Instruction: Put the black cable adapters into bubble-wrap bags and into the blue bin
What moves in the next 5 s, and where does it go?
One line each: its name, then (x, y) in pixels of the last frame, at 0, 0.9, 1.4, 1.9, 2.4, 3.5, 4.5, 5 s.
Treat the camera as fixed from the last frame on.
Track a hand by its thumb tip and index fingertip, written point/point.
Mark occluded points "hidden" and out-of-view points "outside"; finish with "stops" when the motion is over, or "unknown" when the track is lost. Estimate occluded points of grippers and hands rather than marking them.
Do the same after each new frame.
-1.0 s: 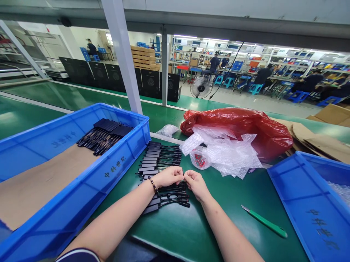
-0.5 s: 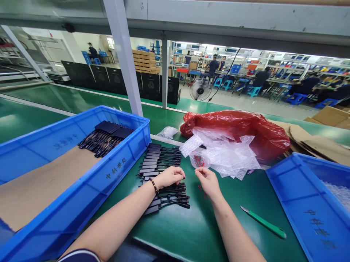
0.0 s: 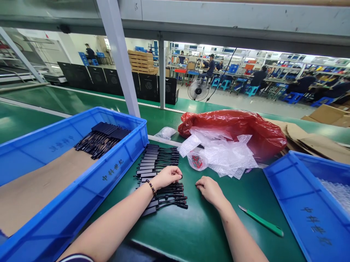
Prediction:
black cable adapter: hidden (167, 172) (171, 170) (172, 169) (174, 169) (173, 169) stops
left hand: (182, 177)/(181, 177) (167, 170)/(170, 168) (165, 174)/(175, 169) (168, 173)/(176, 169) (178, 170)/(177, 174) (177, 169)/(177, 171) stops
right hand: (199, 186)/(195, 187) (203, 188)/(201, 191) (201, 180)/(200, 183) (200, 171)/(199, 170) (178, 166)/(179, 167) (178, 167)/(178, 169) stops

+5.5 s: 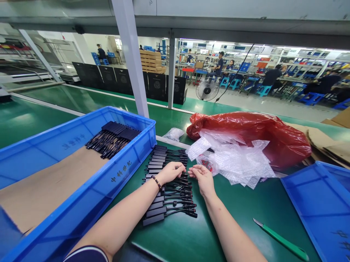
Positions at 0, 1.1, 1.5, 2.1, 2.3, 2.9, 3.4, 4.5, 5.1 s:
black cable adapter: hidden hidden hidden hidden hidden (173, 167) (176, 168) (184, 168) (183, 169)
left hand: (186, 168)/(185, 173) (186, 174)/(186, 174) (183, 171)/(186, 172) (184, 172)/(186, 172) (184, 168)/(185, 169) (171, 167)/(175, 167) (172, 168)/(175, 169) (189, 167)/(189, 170) (189, 169)/(187, 169)
right hand: (192, 168)/(193, 167) (187, 171)/(187, 174) (216, 186)/(214, 187) (219, 202)/(217, 205) (219, 198)/(219, 201) (194, 173)/(194, 172) (194, 171)/(195, 171) (190, 166)/(191, 168) (189, 167)/(190, 170)

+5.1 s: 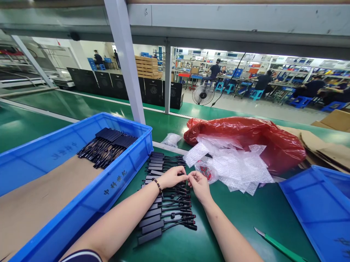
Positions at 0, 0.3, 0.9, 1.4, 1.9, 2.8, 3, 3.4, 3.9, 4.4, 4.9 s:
left hand: (188, 177)/(185, 177) (187, 178)/(184, 180) (185, 176)/(186, 177) (183, 177)/(184, 176) (182, 177)/(184, 176) (184, 172)/(185, 176) (179, 161)/(181, 164) (172, 171)/(177, 169) (173, 171)/(176, 171) (184, 172)/(181, 173) (187, 167)/(184, 171)
right hand: (187, 175)/(189, 177) (186, 176)/(188, 179) (190, 172)/(191, 174) (188, 175)/(190, 177) (186, 175)/(186, 176) (191, 173)/(190, 173) (192, 174)/(191, 173) (193, 173)/(192, 173) (214, 174)/(212, 172) (217, 211)/(211, 216) (199, 182)/(198, 183)

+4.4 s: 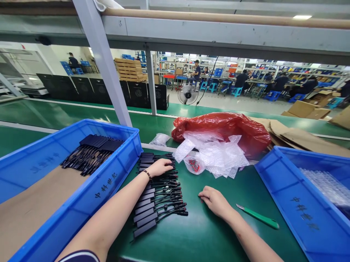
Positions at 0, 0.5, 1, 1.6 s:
right hand: (204, 196)/(200, 202) (186, 173)/(186, 175) (173, 163)/(174, 165) (171, 164)/(174, 167)

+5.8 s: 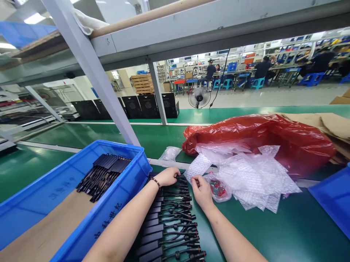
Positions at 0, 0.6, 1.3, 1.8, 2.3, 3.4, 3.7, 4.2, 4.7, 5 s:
left hand: (174, 180)/(179, 178) (177, 187)/(181, 184) (180, 180)/(184, 175) (181, 174)/(182, 173) (181, 175)/(181, 174) (181, 174)/(182, 175) (181, 172)/(183, 171) (181, 173)/(180, 175) (183, 174)/(178, 177) (181, 176)/(182, 177)
right hand: (192, 179)/(191, 180) (193, 178)/(190, 179) (189, 171)/(188, 171) (185, 172)/(185, 172) (182, 174)/(184, 176) (187, 171)/(186, 171) (186, 171)/(186, 172) (183, 173)/(183, 175) stops

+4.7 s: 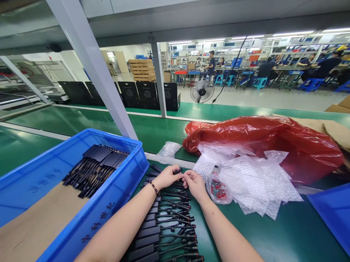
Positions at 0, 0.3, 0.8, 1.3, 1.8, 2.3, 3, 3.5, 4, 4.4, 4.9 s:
left hand: (183, 174)/(178, 177) (181, 176)/(182, 177) (183, 173)/(184, 171) (182, 173)/(182, 174) (185, 174)/(180, 178) (183, 174)/(182, 177) (183, 174)/(184, 176) (182, 171)/(182, 171) (182, 172)/(182, 170) (181, 172)/(181, 172) (183, 173)/(180, 174)
right hand: (184, 174)/(183, 177) (185, 173)/(184, 175) (188, 170)/(189, 170) (185, 172)/(185, 174) (184, 174)/(185, 177) (184, 174)/(184, 177) (215, 192)/(213, 197) (214, 193)/(213, 199) (206, 177)/(205, 180) (185, 170)/(184, 173) (183, 171)/(184, 174)

